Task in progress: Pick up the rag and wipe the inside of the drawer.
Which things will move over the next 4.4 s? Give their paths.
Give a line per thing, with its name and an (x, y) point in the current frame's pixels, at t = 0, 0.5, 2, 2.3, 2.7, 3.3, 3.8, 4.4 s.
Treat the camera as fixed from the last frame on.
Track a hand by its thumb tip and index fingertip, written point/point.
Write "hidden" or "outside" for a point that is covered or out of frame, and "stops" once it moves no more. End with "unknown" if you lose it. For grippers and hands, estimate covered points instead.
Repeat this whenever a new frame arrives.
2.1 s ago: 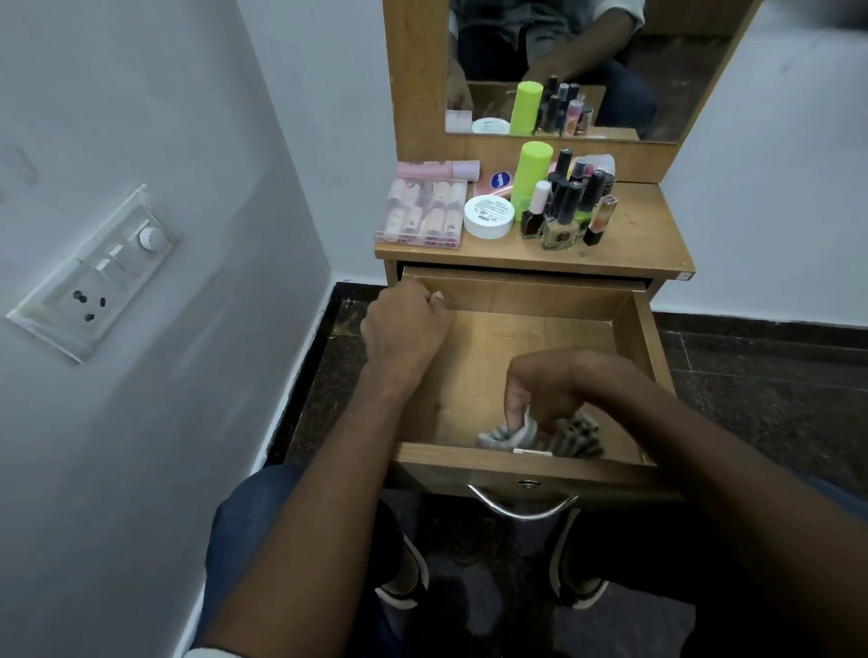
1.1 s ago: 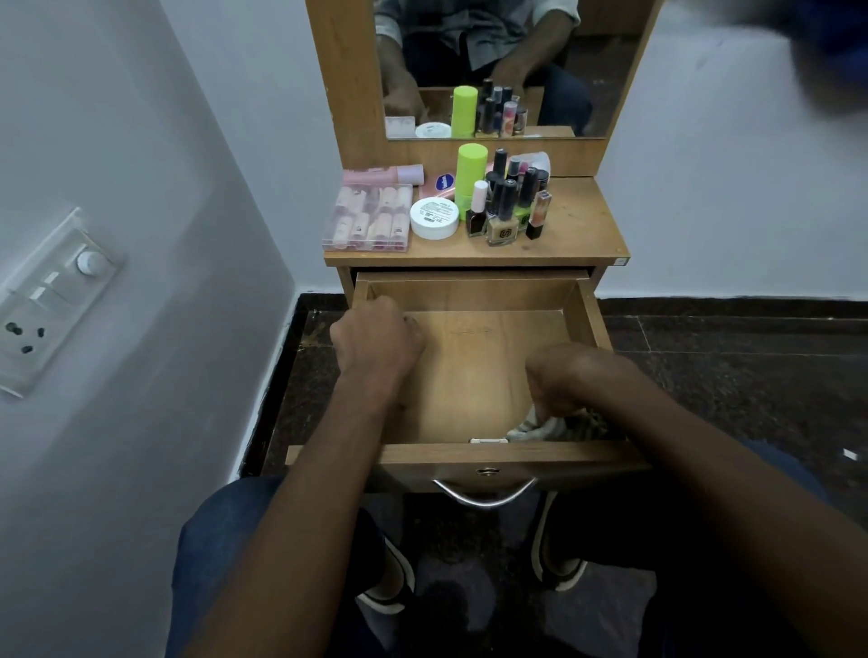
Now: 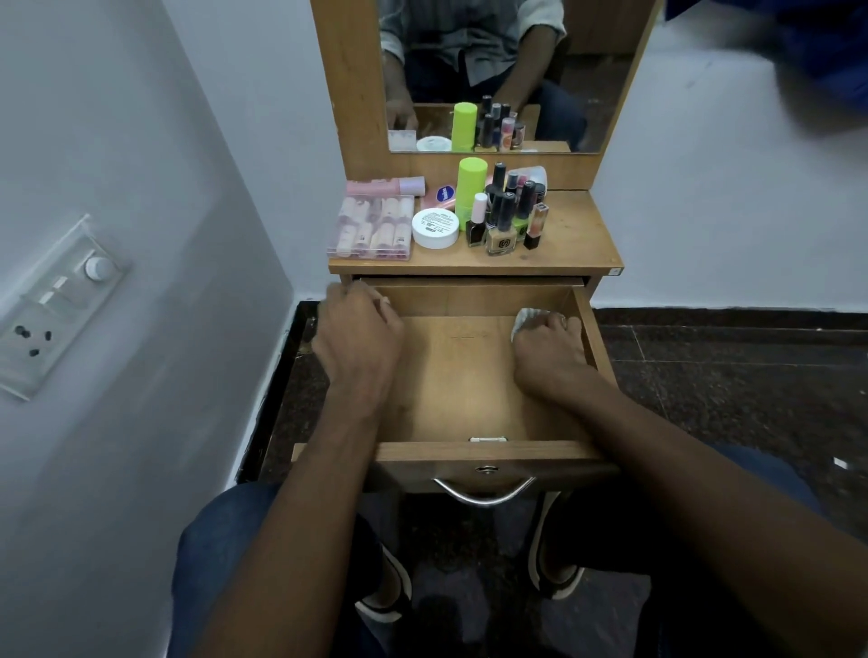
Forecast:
green-and-white checked rag: (526, 322) (400, 328) (491, 395) (534, 428) (413, 440) (489, 435) (524, 430) (529, 359)
left hand: (383, 300)/(376, 302) (344, 322)/(351, 328) (347, 328)/(350, 329) (348, 329)/(350, 326) (343, 326)/(349, 324) (352, 322)/(348, 321) (353, 324)/(347, 318) (508, 361)/(508, 351)
right hand: (529, 357)/(531, 341) (414, 354)/(405, 332) (493, 383)/(495, 366) (504, 392)/(515, 381) (404, 418)/(406, 413) (493, 421)/(486, 414) (520, 424)/(506, 422) (526, 338)/(520, 321)

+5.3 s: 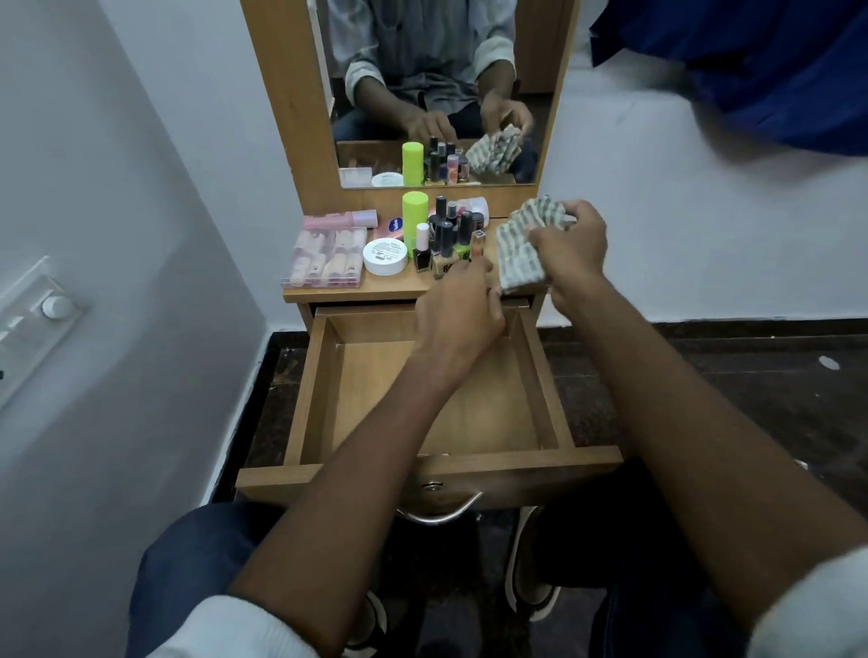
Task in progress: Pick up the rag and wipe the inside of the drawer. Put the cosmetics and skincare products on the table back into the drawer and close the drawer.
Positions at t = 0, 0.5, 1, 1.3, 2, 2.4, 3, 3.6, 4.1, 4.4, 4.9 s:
green-and-white checked rag: (526, 241) (504, 231) (508, 241) stops
beige nail polish with black cap: (445, 252) (445, 252) (445, 252) (445, 242) (356, 339) (348, 345) (342, 337) (334, 329) stops
dark nail polish with white cap: (422, 248) (422, 248) (422, 248) (422, 248) (422, 248) (422, 248) (422, 248) (422, 248) (417, 253) (367, 327) (361, 353)
peach lipstick with black base: (477, 246) (477, 246) (477, 246) (477, 246) (477, 246) (477, 246) (477, 246) (479, 246) (463, 266) (394, 335) (376, 336)
left hand: (495, 283)/(487, 256) (490, 285)/(492, 284) (439, 288)/(441, 282) (411, 288)/(415, 285) (325, 318)/(340, 317) (312, 334)/(321, 322) (351, 332)/(359, 327) (426, 261)/(408, 238) (421, 268)/(410, 272) (373, 344)/(365, 342) (358, 369)/(351, 360)
right hand: (534, 234)/(545, 212) (505, 242)/(507, 234) (485, 237)/(488, 221) (435, 240)/(456, 219) (349, 331)/(362, 327) (371, 347)/(353, 348) (361, 333)/(356, 332) (462, 260)/(487, 240) (448, 278)/(460, 267) (392, 350)/(393, 344) (384, 362)/(378, 349)

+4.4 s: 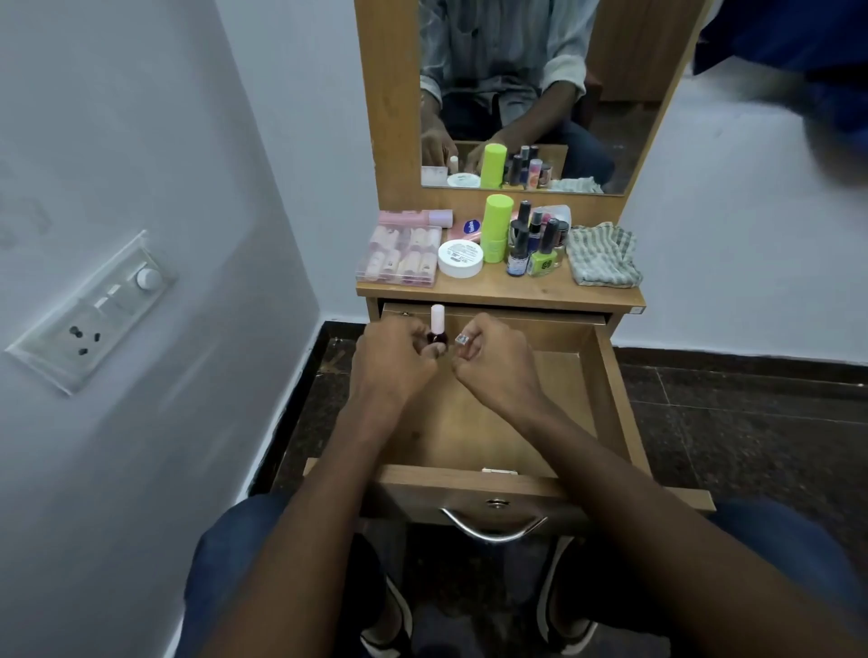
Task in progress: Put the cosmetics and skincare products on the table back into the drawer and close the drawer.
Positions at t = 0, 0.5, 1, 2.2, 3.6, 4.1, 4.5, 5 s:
dark nail polish with white cap: (437, 330) (425, 355) (427, 370) (397, 341) stops
peach lipstick with black base: (462, 341) (439, 339) (434, 342) hidden (429, 333) (425, 334) hidden hidden
left hand: (441, 347)/(433, 345) (421, 370)/(415, 361) (416, 362)/(413, 362) (382, 337)/(385, 345) (400, 335)/(395, 337) (394, 335)/(396, 341) (449, 322)/(448, 323) (448, 324)/(448, 325)
right hand: (460, 356)/(462, 350) (447, 366)/(441, 352) (445, 381)/(428, 381) (409, 355)/(411, 356) (427, 345)/(430, 354) (429, 350)/(432, 354) (498, 277)/(506, 290) (540, 234)/(553, 238)

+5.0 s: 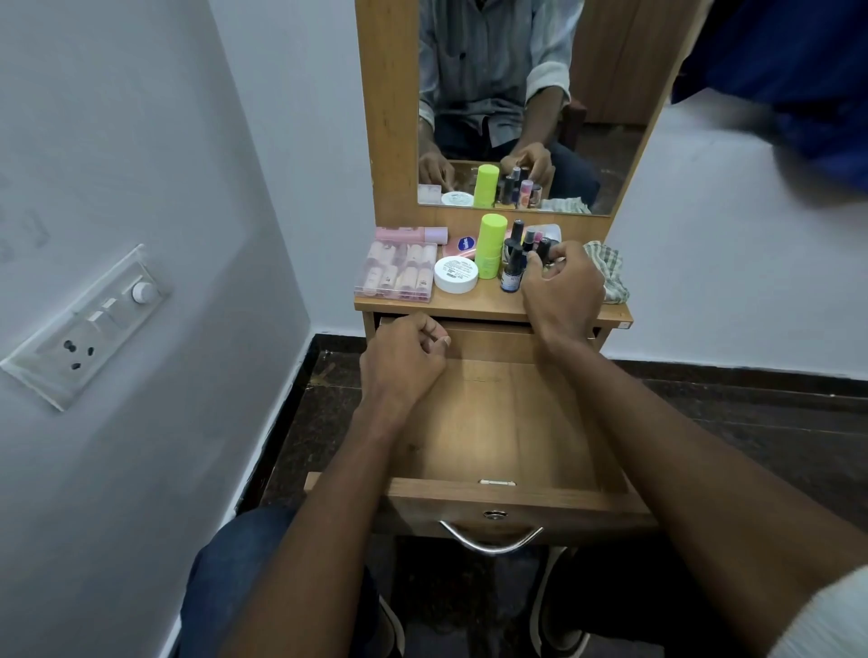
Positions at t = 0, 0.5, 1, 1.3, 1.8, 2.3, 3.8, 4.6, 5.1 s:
green nail polish with black cap: (541, 258) (500, 314) (407, 373) (409, 372) (398, 370) hidden (403, 372) stops
dark nail polish with pale label: (511, 271) (511, 271) (511, 271) (511, 271) (511, 271) (511, 271) (424, 363) (421, 355) (421, 355)
left hand: (446, 338)/(445, 339) (436, 335)/(437, 336) (366, 335)/(378, 336) (380, 341)/(386, 345) (370, 347)/(384, 346) (429, 324)/(431, 322) (378, 330)/(377, 328) (393, 322)/(391, 322) (441, 320)/(437, 324)
right hand: (533, 251)/(546, 255) (489, 313)/(500, 318) (405, 368)/(423, 376) (420, 390)/(415, 379) (423, 379)/(414, 383) (490, 310)/(486, 311) (423, 377)/(431, 382) (455, 351)/(451, 346) (536, 283)/(552, 268)

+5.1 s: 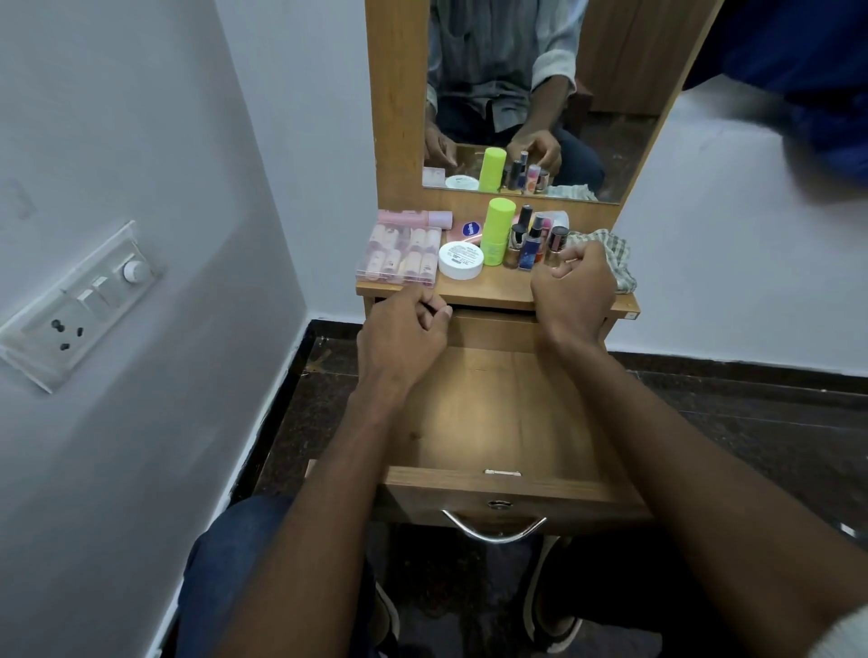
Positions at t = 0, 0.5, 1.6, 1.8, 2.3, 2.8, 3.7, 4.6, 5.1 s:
brown nail polish with dark cap: (555, 247) (553, 247) (420, 354) (419, 354) (413, 350) stops
blue nail polish: (530, 251) (530, 251) (530, 251) (530, 251) (530, 251) (532, 240) (457, 353) (425, 372) (421, 372)
left hand: (446, 307)/(442, 310) (449, 315)/(447, 316) (396, 307)/(403, 311) (396, 307)/(403, 311) (411, 307)/(418, 309) (423, 309)/(427, 310) (403, 301)/(408, 306) (390, 306)/(398, 309) (392, 307)/(400, 311)
right hand: (544, 271)/(560, 255) (546, 264)/(556, 253) (428, 377)/(432, 373) (429, 374)/(432, 372) (479, 331)/(472, 325) (530, 232)/(545, 220) (461, 341)/(468, 342) (428, 366)/(434, 365) (437, 379)/(433, 366)

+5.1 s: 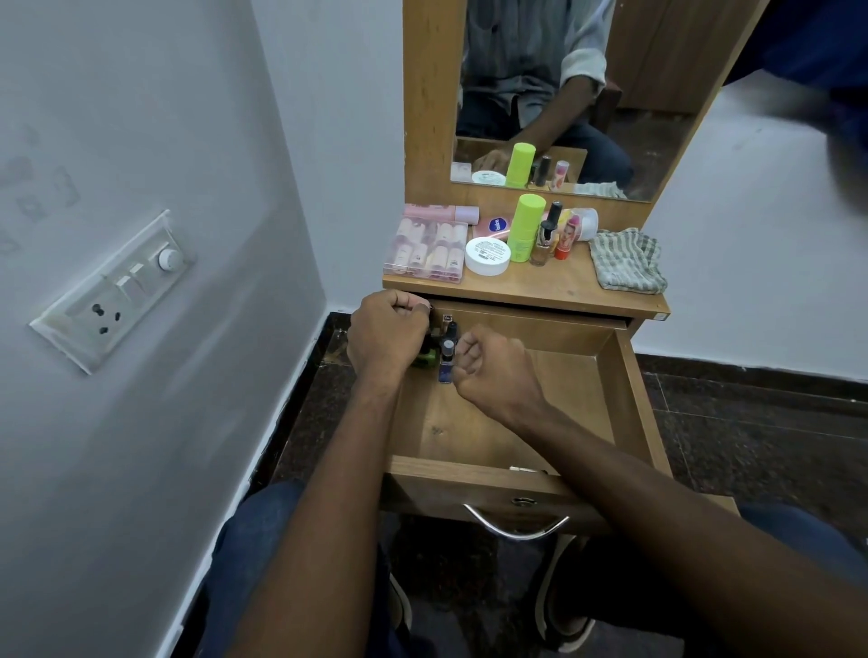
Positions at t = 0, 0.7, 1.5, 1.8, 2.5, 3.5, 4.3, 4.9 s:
red and pink lip balm tube: (567, 237) (567, 237) (580, 229) (591, 237) hidden (490, 391) (479, 371) (469, 336)
left hand: (419, 301)/(427, 306) (459, 299)/(457, 304) (457, 297)/(458, 301) (455, 297)/(457, 302) (456, 297)/(457, 302) (425, 287)/(428, 296) stops
right hand: (461, 375)/(457, 361) (507, 298)/(506, 300) (553, 238)/(584, 209) (562, 249)/(597, 204) (572, 252)/(571, 249) (490, 394)/(500, 391) (478, 381)/(485, 372) (470, 347)/(474, 348)

